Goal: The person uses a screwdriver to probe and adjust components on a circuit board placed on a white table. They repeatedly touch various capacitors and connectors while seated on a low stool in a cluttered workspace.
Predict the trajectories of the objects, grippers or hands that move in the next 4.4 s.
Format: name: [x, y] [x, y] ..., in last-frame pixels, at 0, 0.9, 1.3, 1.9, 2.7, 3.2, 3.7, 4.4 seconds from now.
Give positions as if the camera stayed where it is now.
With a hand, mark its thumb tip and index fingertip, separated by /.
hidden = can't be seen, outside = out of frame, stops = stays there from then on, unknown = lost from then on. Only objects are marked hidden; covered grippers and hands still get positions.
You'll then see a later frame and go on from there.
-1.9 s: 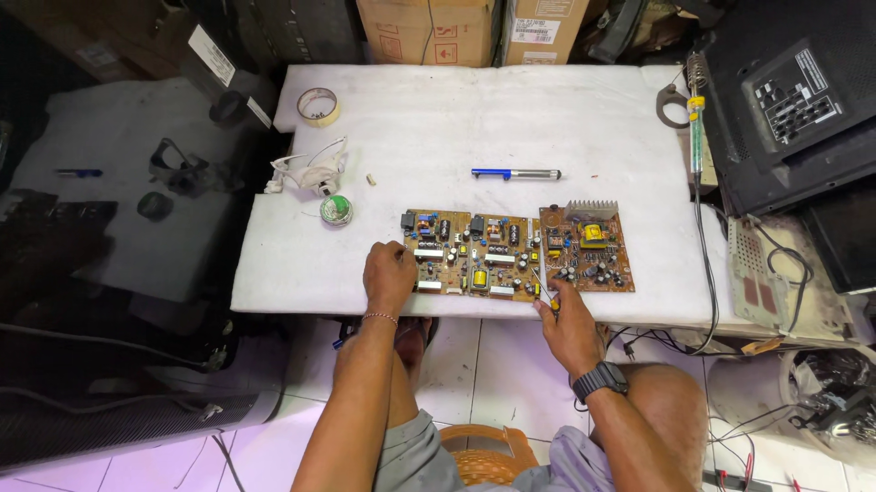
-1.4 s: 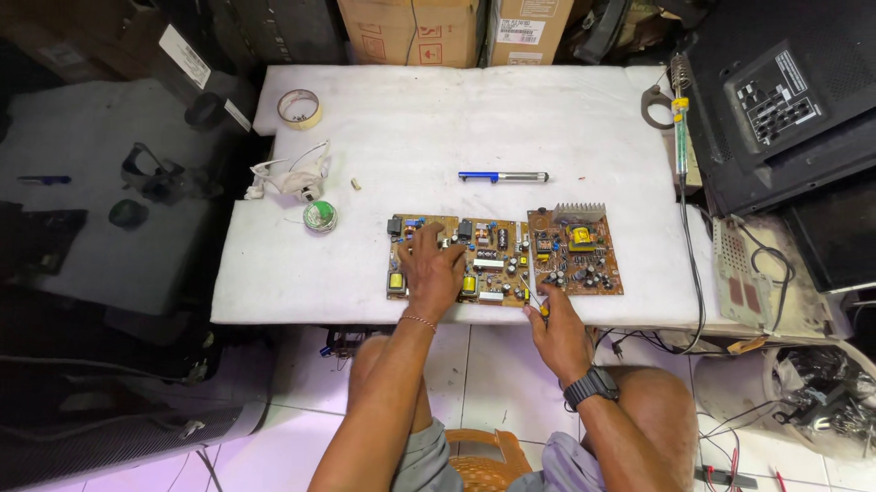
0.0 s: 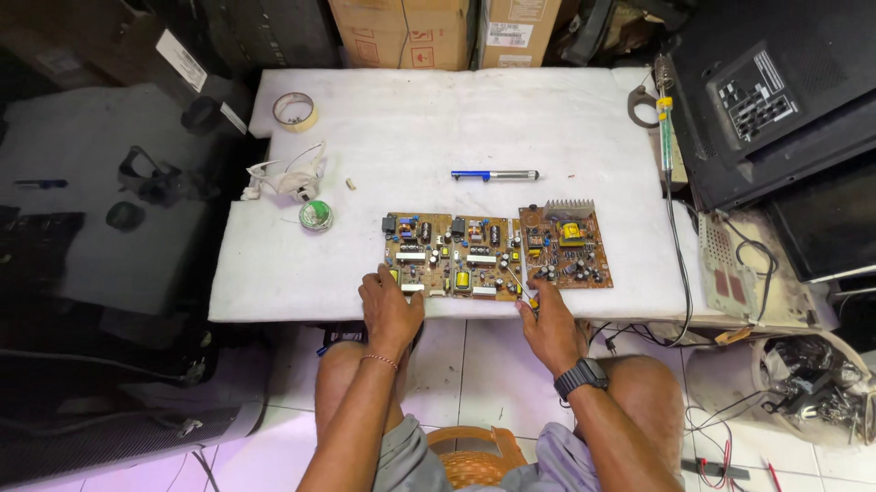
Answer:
yellow and black screwdriver: [528, 290] [523, 310] [524, 317] [533, 313] [520, 316] [516, 332] [515, 334] [521, 329]
left hand: [419, 296]/[381, 268] [419, 301]/[408, 273] stops
right hand: [520, 301]/[529, 281] [532, 331]/[527, 304] [535, 332]/[526, 312] [542, 330]/[537, 307] [522, 337]/[521, 311] [512, 354]/[517, 335] [511, 358]/[516, 337] [519, 349]/[521, 328]

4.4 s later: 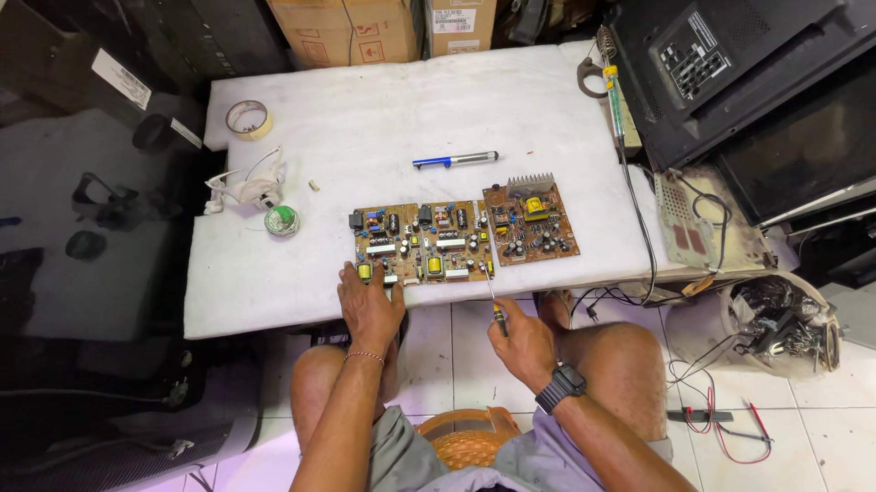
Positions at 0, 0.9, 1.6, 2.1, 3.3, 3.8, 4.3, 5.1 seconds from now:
yellow and black screwdriver: [495, 306] [500, 306] [495, 331] [490, 286] [462, 259] [452, 245] [433, 244] [438, 242]
right hand: [496, 325]/[496, 306] [500, 320]/[499, 297] [495, 350]/[498, 332] [501, 299]/[488, 288] [460, 259]/[444, 255] [446, 249]/[438, 245] [431, 248]/[422, 245] [429, 246]/[421, 235]

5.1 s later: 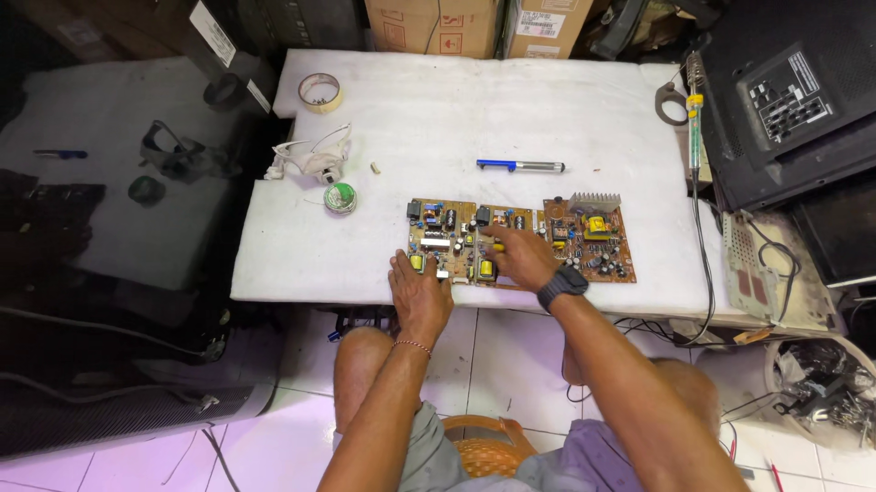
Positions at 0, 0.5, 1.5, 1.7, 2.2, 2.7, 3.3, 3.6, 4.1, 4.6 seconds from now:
yellow and black screwdriver: [497, 246] [544, 314] stops
left hand: [446, 284]/[430, 259] [448, 279]/[439, 251] [468, 259]/[473, 254] [474, 253]/[475, 251] [480, 239]/[481, 242] [494, 226]/[498, 226] [501, 228]/[503, 220] [502, 229]/[510, 224] [500, 232]/[510, 224] [499, 223]/[509, 219]
right hand: [488, 249]/[480, 236] [553, 333]/[543, 311] [555, 334]/[549, 315] stops

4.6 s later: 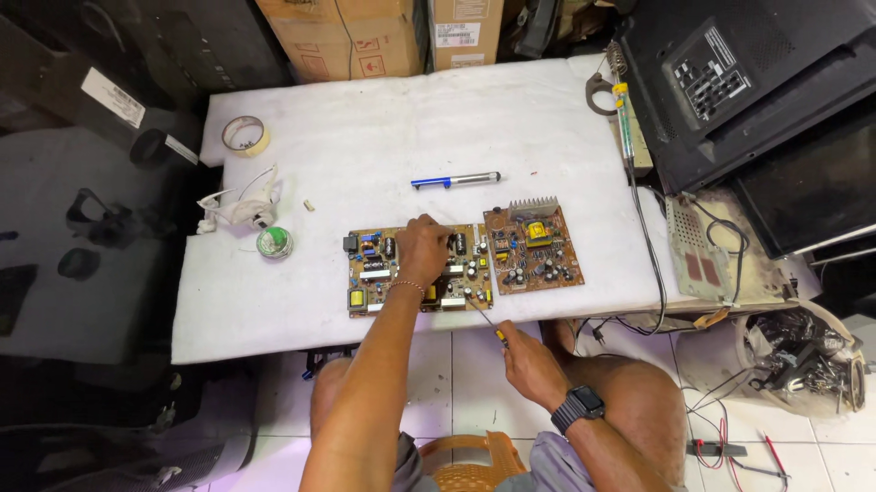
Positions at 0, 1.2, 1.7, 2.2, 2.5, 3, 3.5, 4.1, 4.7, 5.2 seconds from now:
yellow and black screwdriver: [498, 332] [497, 332] [506, 329] [514, 299] [501, 304] [494, 308] [489, 328] [487, 324] [454, 245] [454, 246]
left hand: [439, 241]/[450, 235] [418, 256]/[421, 239] [398, 327]/[357, 286] [393, 316]/[370, 289] [392, 317]/[376, 290] [440, 310]/[430, 281] stops
right hand: [506, 350]/[498, 334] [506, 350]/[497, 336] [508, 344]/[500, 321] [514, 328]/[506, 304] [502, 329]/[494, 301] [491, 343]/[485, 308] [485, 343]/[475, 317] [483, 328]/[480, 318] [434, 241]/[444, 245] [433, 240]/[443, 243]

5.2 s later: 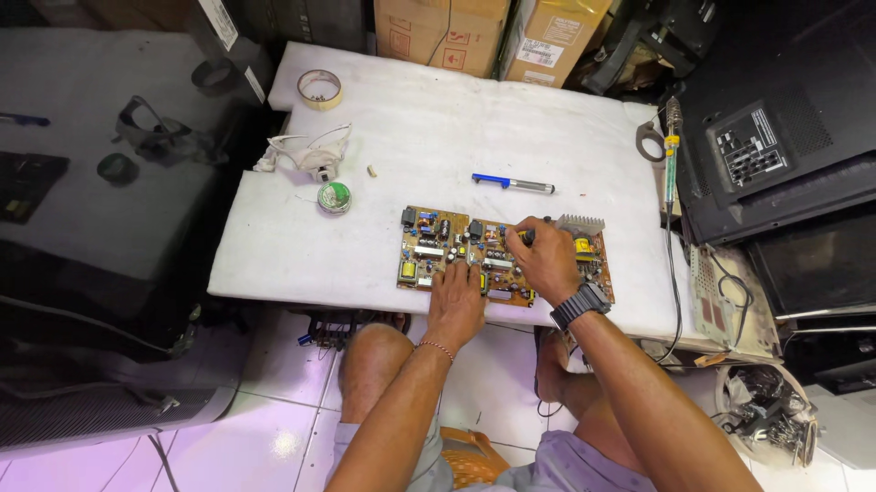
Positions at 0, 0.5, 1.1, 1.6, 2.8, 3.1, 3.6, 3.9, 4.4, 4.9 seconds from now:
yellow and black screwdriver: [526, 239] [522, 240] [523, 240] [523, 240] [517, 244] [518, 244] [516, 253] [519, 252] [518, 260] [534, 297]
right hand: [509, 229]/[513, 234] [506, 233]/[507, 236] [512, 236]/[513, 238] [511, 233]/[513, 237] [505, 236]/[507, 239] [505, 237]/[506, 239] [504, 243]/[509, 248] [506, 244]/[508, 246] [506, 252]/[509, 254] [524, 293]/[517, 283]

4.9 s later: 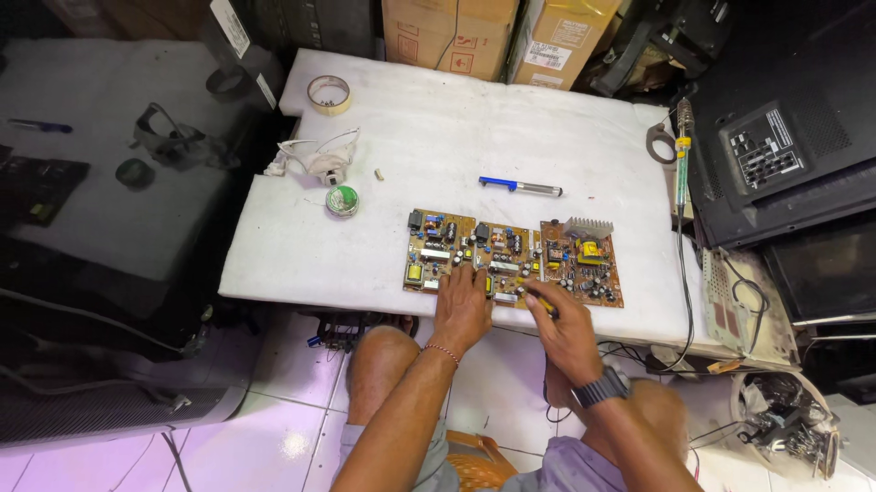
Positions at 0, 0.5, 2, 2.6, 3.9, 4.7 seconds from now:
yellow and black screwdriver: [541, 301] [533, 317] [528, 323] stops
left hand: [491, 303]/[483, 273] [435, 280]/[441, 264] [435, 273]/[438, 266] [487, 280]/[479, 265] stops
right hand: [530, 297]/[523, 287] [536, 345]/[529, 326] [524, 358]/[521, 336] stops

